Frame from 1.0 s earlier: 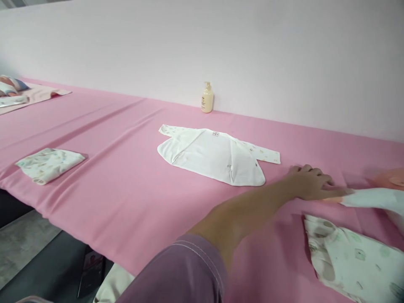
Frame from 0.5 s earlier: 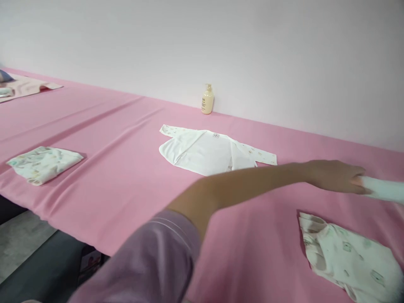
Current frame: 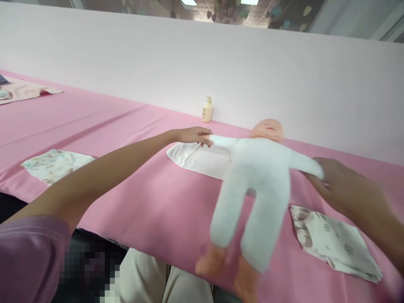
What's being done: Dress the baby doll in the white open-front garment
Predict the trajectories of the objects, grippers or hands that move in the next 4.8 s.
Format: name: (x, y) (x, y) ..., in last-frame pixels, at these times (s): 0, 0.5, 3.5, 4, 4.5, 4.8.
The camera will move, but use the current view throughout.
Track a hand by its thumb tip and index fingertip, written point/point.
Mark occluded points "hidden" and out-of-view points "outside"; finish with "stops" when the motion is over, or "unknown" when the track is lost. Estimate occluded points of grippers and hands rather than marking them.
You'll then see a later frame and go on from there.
baby doll with white cloth body: (260, 168) (221, 153) stops
left hand: (214, 145)/(210, 144) (192, 139)/(189, 139) unknown
right hand: (295, 166)/(300, 161) (246, 153)/(250, 152) unknown

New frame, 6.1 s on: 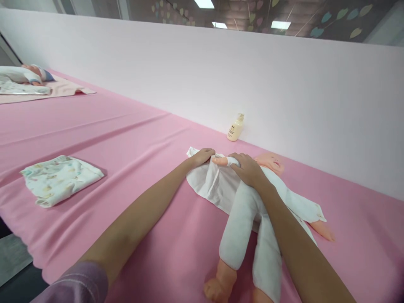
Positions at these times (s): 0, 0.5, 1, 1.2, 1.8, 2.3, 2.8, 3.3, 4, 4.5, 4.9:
white open-front baby garment: (218, 184) (212, 181) (212, 181) (212, 181) (211, 180) (210, 179) (210, 179) (210, 179) (214, 181) (219, 184) (215, 182)
right hand: (232, 163)/(228, 159) (230, 162)/(223, 156) (224, 163)/(225, 164) (219, 162)/(227, 166) (219, 162)/(229, 168) (217, 162)/(228, 168) (218, 158)/(228, 168) (218, 159)/(228, 166) (235, 149)/(235, 152) (287, 201)/(289, 182) unknown

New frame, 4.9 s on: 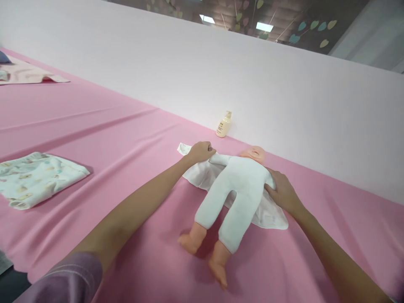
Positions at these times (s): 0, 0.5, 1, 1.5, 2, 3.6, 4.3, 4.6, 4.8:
baby doll with white cloth body: (240, 178) (221, 172) (223, 173) (220, 173) (221, 176) (214, 173) (213, 174) (217, 173) (219, 174)
white open-front baby garment: (206, 175) (247, 202) (252, 205) (250, 204) (255, 202) (258, 201) stops
left hand: (212, 151)/(209, 152) (215, 148)/(211, 149) (207, 142)/(205, 143) (187, 152)/(188, 152) (255, 178)/(257, 164) (266, 182)/(258, 176) (248, 179)/(251, 175) (248, 168)/(254, 161) (249, 166)/(259, 161)

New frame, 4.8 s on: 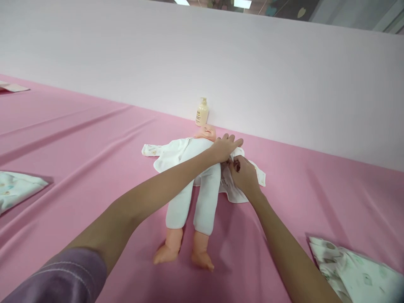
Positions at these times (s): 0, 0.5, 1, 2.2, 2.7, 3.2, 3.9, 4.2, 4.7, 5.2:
white open-front baby garment: (230, 183) (228, 178) (228, 173) (231, 178) (231, 177) (232, 177) (234, 181) (232, 182) (234, 181) (237, 179)
left hand: (225, 150)/(235, 144) (217, 143)/(225, 140) (173, 187)/(176, 183) (179, 143)/(179, 143) (187, 135)/(182, 141) (170, 147)/(167, 140) (149, 161)/(144, 160) (148, 168)/(142, 160) (191, 135)/(183, 141) (189, 136)/(183, 140)
right hand: (231, 161)/(235, 167) (227, 169)/(230, 173) (223, 201)/(218, 195) (230, 158)/(232, 151) (231, 148)/(235, 151) (245, 172)/(251, 174) (255, 202)/(265, 210) (261, 199)/(270, 201) (233, 154)/(236, 156) (232, 148)/(231, 151)

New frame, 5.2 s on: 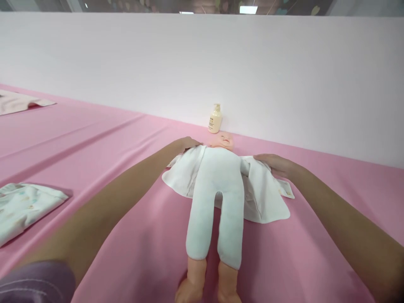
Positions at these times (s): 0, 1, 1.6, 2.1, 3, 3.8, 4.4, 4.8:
white open-front baby garment: (258, 191) (255, 193) (256, 194) (255, 198) (265, 194) stops
left hand: (203, 144)/(197, 148) (265, 167)/(258, 165) (181, 155)/(181, 151) (198, 160)/(208, 147) (203, 211)/(214, 202) (194, 203)/(198, 200) (187, 188)/(186, 180) (175, 172)/(169, 170)
right hand: (252, 157)/(250, 160) (280, 214)/(288, 212) (268, 188)/(274, 180) (244, 169)/(239, 158) (247, 232)/(234, 217) (257, 230)/(250, 225) (262, 220)/(263, 213) (264, 219)/(263, 216)

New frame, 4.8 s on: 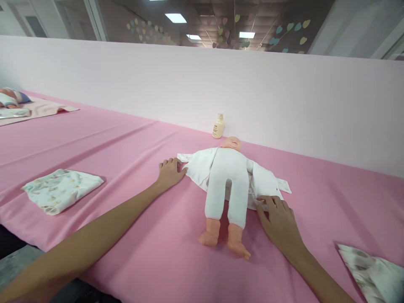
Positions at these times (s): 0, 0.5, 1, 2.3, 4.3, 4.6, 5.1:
left hand: (187, 167)/(182, 166) (184, 169)/(184, 163) (181, 162)/(179, 159) (206, 201)/(212, 191) (179, 150)/(177, 153) (181, 153)/(179, 151) (181, 147)/(182, 146)
right hand: (259, 202)/(259, 202) (260, 201)/(262, 201) (267, 195)/(267, 198) (259, 218)/(242, 210) (285, 183)/(289, 182) (289, 183)/(296, 180) (285, 180)/(291, 173)

